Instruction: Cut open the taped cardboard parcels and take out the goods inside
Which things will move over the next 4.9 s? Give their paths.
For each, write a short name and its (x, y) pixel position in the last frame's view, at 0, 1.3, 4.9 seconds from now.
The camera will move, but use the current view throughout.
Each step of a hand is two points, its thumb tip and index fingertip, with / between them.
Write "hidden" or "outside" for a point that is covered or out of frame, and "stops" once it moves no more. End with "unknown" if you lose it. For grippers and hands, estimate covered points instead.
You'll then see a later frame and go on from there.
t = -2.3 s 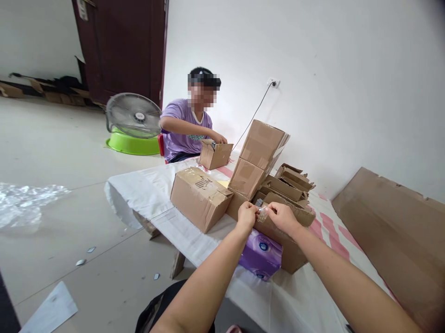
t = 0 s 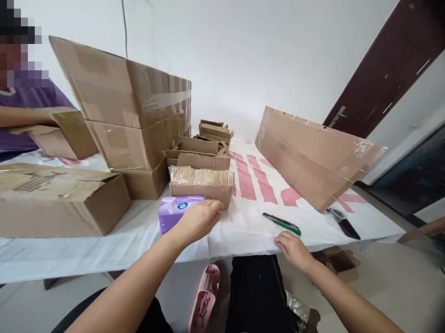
left hand: (218, 214)/(220, 214) (250, 270)/(254, 259) (255, 260)/(254, 253)
right hand: (279, 242)/(274, 246) (291, 241)/(286, 235) unknown

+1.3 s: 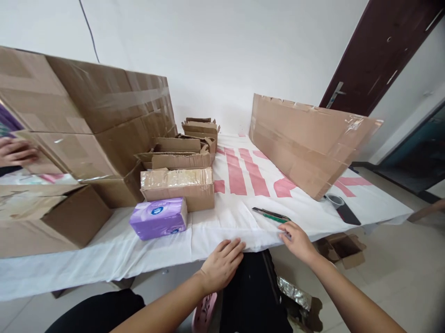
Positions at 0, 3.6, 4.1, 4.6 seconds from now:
left hand: (239, 268)/(243, 256) (243, 257)/(243, 250) (222, 241)/(225, 234) (145, 222)/(141, 214)

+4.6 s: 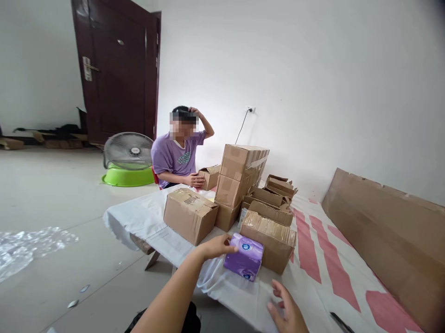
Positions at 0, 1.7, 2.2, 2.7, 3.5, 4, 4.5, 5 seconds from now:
small cardboard box with shiny taped flap: (269, 239) (264, 235) (263, 228) (262, 223) (267, 214) (258, 211) (267, 215) (267, 215)
purple tissue pack: (244, 256) (261, 261) (259, 252) (260, 243) (264, 232) (258, 226) stops
open empty cardboard box: (269, 207) (269, 207) (269, 207) (267, 199) (269, 196) (265, 194) (268, 192) (270, 192)
left hand: (237, 250)/(233, 241) (248, 270)/(243, 247) (247, 257)/(243, 238) (245, 247)/(245, 234) (243, 251)/(243, 238) (251, 261)/(254, 248) (252, 266)/(255, 254) (253, 266)/(256, 259)
right hand: (271, 301)/(272, 284) (263, 271)/(278, 249) (264, 261)/(275, 244) (265, 250)/(281, 235) (269, 240)/(256, 233) (266, 216)/(266, 203) (266, 197)/(269, 195) (270, 200)/(273, 197)

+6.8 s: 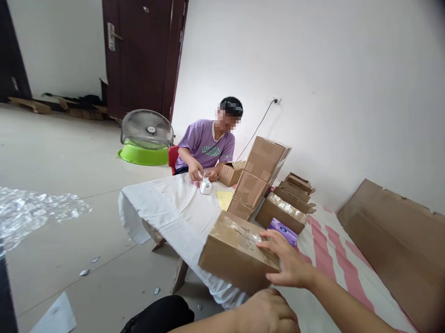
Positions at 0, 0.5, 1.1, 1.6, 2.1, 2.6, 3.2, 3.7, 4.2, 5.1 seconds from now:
cardboard parcel with black print: (240, 253) (297, 295) (298, 296) (299, 297) (296, 297) (299, 297) (302, 299) (304, 301) stops
green utility knife: hidden hidden outside (370, 299) (338, 266) (382, 301) (401, 322) (411, 332) outside outside
left hand: outside (268, 255)/(268, 252) (273, 257)/(270, 263) (274, 259)/(277, 255) (272, 259)/(276, 254) (277, 261)/(280, 258) (276, 263)/(282, 260) (278, 262)/(283, 259) (280, 263)/(285, 259) (280, 262)/(286, 256)
right hand: (271, 278)/(257, 248) outside/(321, 294) outside (366, 304)/(355, 286) (294, 263)/(284, 256) (336, 297)/(317, 285) (348, 306)/(327, 293) (347, 309)/(327, 293) (353, 312)/(333, 299) outside/(367, 330)

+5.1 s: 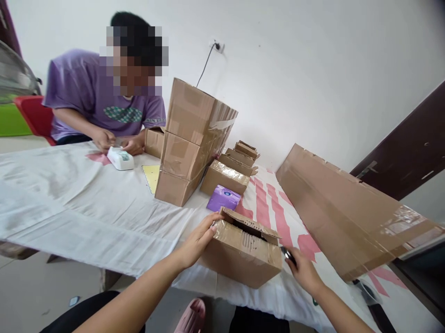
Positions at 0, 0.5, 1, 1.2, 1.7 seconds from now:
green utility knife: (296, 268) (299, 279) stops
right hand: (290, 257)/(283, 247) (287, 231)/(279, 228) (266, 234)/(261, 235) (264, 234)/(257, 232) (270, 243)/(267, 249)

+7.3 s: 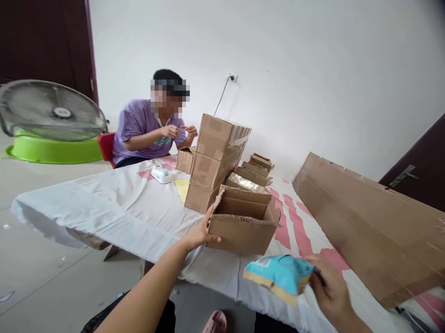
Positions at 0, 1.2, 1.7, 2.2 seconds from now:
blue and yellow snack bag: (280, 275) (252, 261) (286, 187) (268, 267)
left hand: (222, 238)/(219, 206) (235, 260)/(241, 247) (271, 183)/(264, 175) (249, 265)/(250, 253)
right hand: (311, 270)/(302, 267) (263, 281)/(266, 266) (306, 203)/(303, 195) unknown

